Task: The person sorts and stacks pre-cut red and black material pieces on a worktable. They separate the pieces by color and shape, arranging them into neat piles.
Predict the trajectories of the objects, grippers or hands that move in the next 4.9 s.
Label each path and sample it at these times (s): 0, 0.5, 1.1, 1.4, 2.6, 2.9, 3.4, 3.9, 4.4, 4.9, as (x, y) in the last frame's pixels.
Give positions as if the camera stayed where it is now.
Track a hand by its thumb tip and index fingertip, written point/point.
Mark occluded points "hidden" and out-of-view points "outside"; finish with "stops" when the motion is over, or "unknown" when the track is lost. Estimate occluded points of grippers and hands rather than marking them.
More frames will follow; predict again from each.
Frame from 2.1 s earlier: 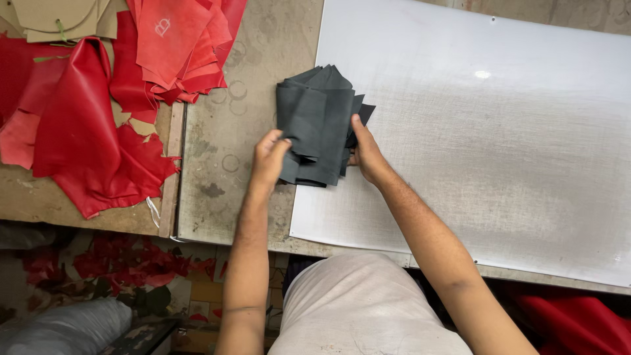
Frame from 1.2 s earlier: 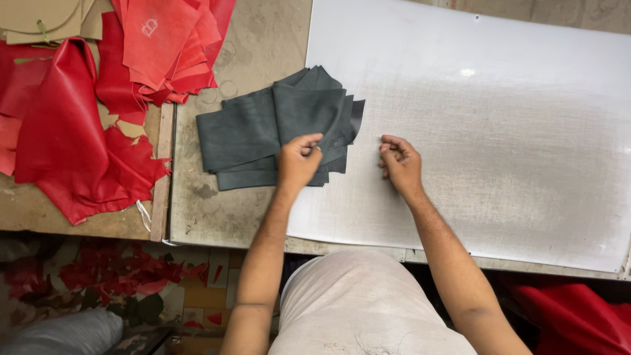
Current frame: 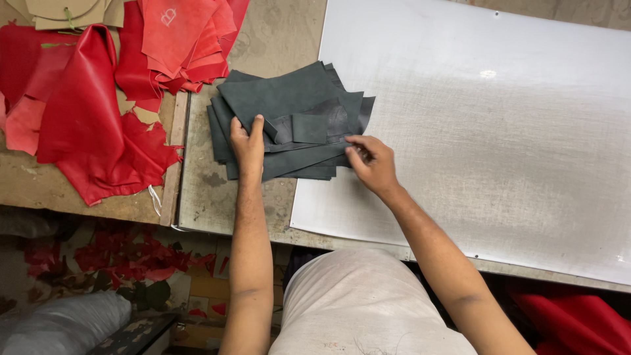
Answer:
small black leather strips: (304, 128) (314, 127) (333, 113) (380, 162) (609, 230) outside stops
dark sleeve-shaped leather pieces: (276, 97) (276, 97) (276, 97) (276, 97) (279, 121) (313, 127) (356, 188) (406, 205) (374, 89) (385, 87)
wide dark rectangular leather panels: (281, 161) (281, 161) (281, 161) (281, 161) (281, 161) (281, 161) (281, 161) (281, 161) (281, 161) (286, 129)
left hand: (259, 115)/(254, 111) (314, 120)/(297, 101) (331, 127)/(317, 115) (411, 186)/(398, 147) (249, 141)/(222, 135) (304, 123)/(290, 110) (325, 208)/(299, 191) (369, 262)/(376, 235) (272, 132)/(248, 118) (258, 127)/(246, 112)
right hand: (350, 149)/(348, 141) (327, 121)/(335, 92) (337, 125)/(366, 83) (408, 167)/(419, 143) outside (462, 214)/(457, 199) (398, 172)/(394, 159) (431, 175)/(429, 153) (387, 67)/(411, 17) (383, 167)/(386, 139)

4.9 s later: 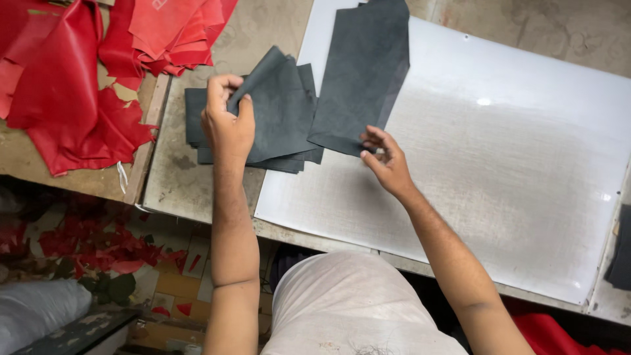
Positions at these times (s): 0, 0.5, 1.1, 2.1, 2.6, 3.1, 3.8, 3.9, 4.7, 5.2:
wide dark rectangular leather panels: (274, 108) (432, 168) (410, 163) (402, 167) (409, 173) (524, 192) (504, 183) stops
dark notched leather panel: hidden (267, 116) (267, 116) (267, 116) (267, 116) (267, 116) (253, 120) (250, 118) (292, 150) (334, 210)
left hand: (246, 100)/(236, 84) (410, 136)/(416, 94) (441, 179)/(438, 179) (423, 165)/(422, 175) (371, 153)/(365, 134) unknown
right hand: (364, 154)/(369, 128) (455, 199)/(449, 180) (442, 198)/(450, 179) (452, 195)/(435, 195) (481, 208)/(484, 200) (572, 290)/(591, 284) (554, 282)/(607, 285) (551, 282)/(602, 282) (386, 223)/(414, 187) (365, 226)/(372, 209)

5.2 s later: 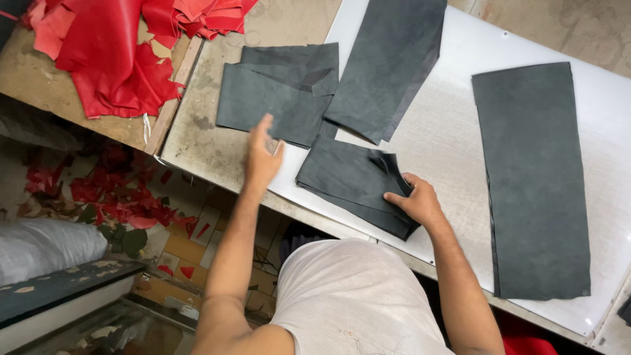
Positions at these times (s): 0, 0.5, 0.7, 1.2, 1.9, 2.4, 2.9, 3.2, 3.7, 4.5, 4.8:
dark notched leather panel: (357, 182) (361, 184) (362, 185) (406, 227) stops
dark notched leather panel: (274, 104) (250, 91) (254, 82) (347, 165) (344, 183) stops
narrow dark rectangular leather panels: (291, 59) (291, 59) (291, 59) (291, 59) (286, 75) (557, 196) (598, 269) (560, 236) (584, 278) (533, 233) (559, 251)
left hand: (278, 140)/(266, 113) (211, 85)/(199, 80) (227, 78)/(232, 67) (311, 139)/(319, 126) (251, 58)/(234, 58) (499, 169)/(513, 156) (592, 222)/(595, 187) (525, 233)/(511, 208) (480, 199)/(493, 194) (477, 176)/(488, 153) (558, 228)/(578, 196)
right hand: (387, 197)/(396, 183) (423, 204)/(432, 189) (420, 208)/(426, 195) (393, 187)/(400, 150) (433, 222)/(437, 207) (452, 249)/(504, 227) (589, 288)/(577, 274) (543, 253)/(544, 241) outside (591, 298)/outside (587, 294)/outside

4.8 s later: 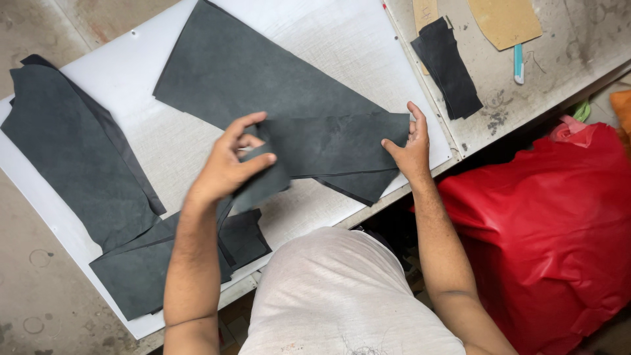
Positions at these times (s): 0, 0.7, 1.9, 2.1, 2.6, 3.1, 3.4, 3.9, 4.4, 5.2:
dark sleeve-shaped leather pieces: (79, 148) (79, 148) (79, 148) (79, 148) (70, 154) (46, 198) outside (19, 241) (48, 213) (48, 213)
narrow dark rectangular leather panels: (320, 148) (303, 137) (317, 105) (285, 93) stops
left hand: (270, 160)/(261, 118) (278, 164)/(262, 153) (216, 80)/(192, 46) (116, 161)/(89, 150) (84, 206)/(57, 215) outside outside outside outside outside
right hand: (383, 142)/(409, 101) (356, 164)/(358, 127) (399, 165)/(432, 135) (403, 162)/(422, 143) (137, 201)/(137, 171) (51, 212)/(68, 209) outside outside (44, 254)/(44, 233) outside

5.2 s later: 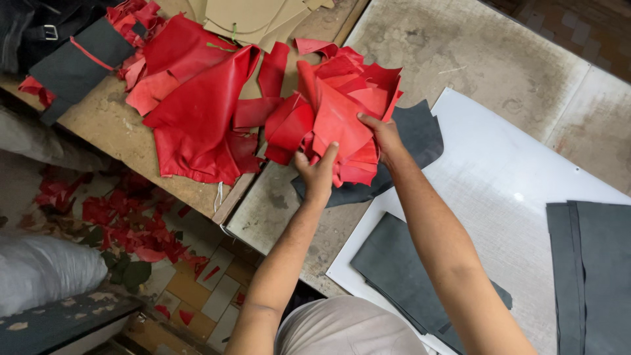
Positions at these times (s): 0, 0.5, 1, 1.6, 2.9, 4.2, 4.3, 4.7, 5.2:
pile of red leather pieces: (343, 113) (371, 104) (353, 137) (356, 145) stops
red leather piece marked B: (338, 123) (366, 115) (330, 155) (332, 154) (469, 354) outside outside outside outside
plain red tapered leather pieces: hidden hidden hidden hidden (373, 182) (533, 300) (538, 304) (513, 290) (553, 317)
left hand: (336, 144)/(319, 136) (346, 141)/(332, 129) (304, 160)/(294, 148) (322, 146)/(308, 131) (448, 331)/(468, 323) (467, 294)/(489, 282) (474, 303)/(488, 285) (477, 267)/(475, 245) (516, 292)/(523, 283)
right hand: (363, 115)/(361, 109) (391, 113)/(399, 100) (374, 220)/(376, 203) (395, 285)/(395, 273) (460, 344)/(473, 317) outside outside outside outside

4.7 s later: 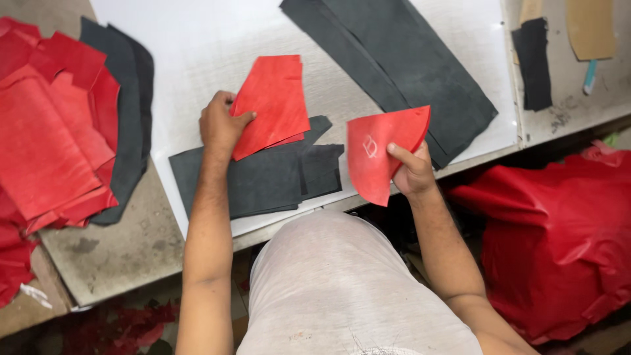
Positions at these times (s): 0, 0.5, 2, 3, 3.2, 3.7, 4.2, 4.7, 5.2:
wide dark rectangular leather panels: (360, 69) (360, 69) (360, 69) (360, 69) (360, 69) (360, 69) (350, 93) (349, 89) (348, 88)
narrow dark rectangular leather panels: (414, 61) (414, 61) (414, 61) (414, 61) (414, 61) (414, 61) (385, 58) (378, 53) (379, 49)
red leather piece marked B: (383, 148) (377, 132) (289, 148) (346, 138) (352, 131) (458, 135) (531, 148) (546, 161) (466, 135)
plain red tapered leather pieces: (271, 104) (275, 100) (267, 104) (349, 132) (360, 123) (484, 133) (554, 146) (570, 156) (491, 127)
left hand: (255, 112)/(234, 98) (265, 106)/(269, 90) (255, 123)/(247, 125) (325, 126)/(330, 111) (345, 124)/(339, 107) (435, 126)/(430, 110) outside outside outside
right hand: (392, 146)/(391, 128) (399, 136)/(405, 119) (321, 131)/(323, 124) (346, 110)/(346, 95) (398, 114)/(385, 93) (445, 160)/(458, 143) (520, 149)/(548, 135) (548, 160)/(569, 149) (484, 138)/(488, 123)

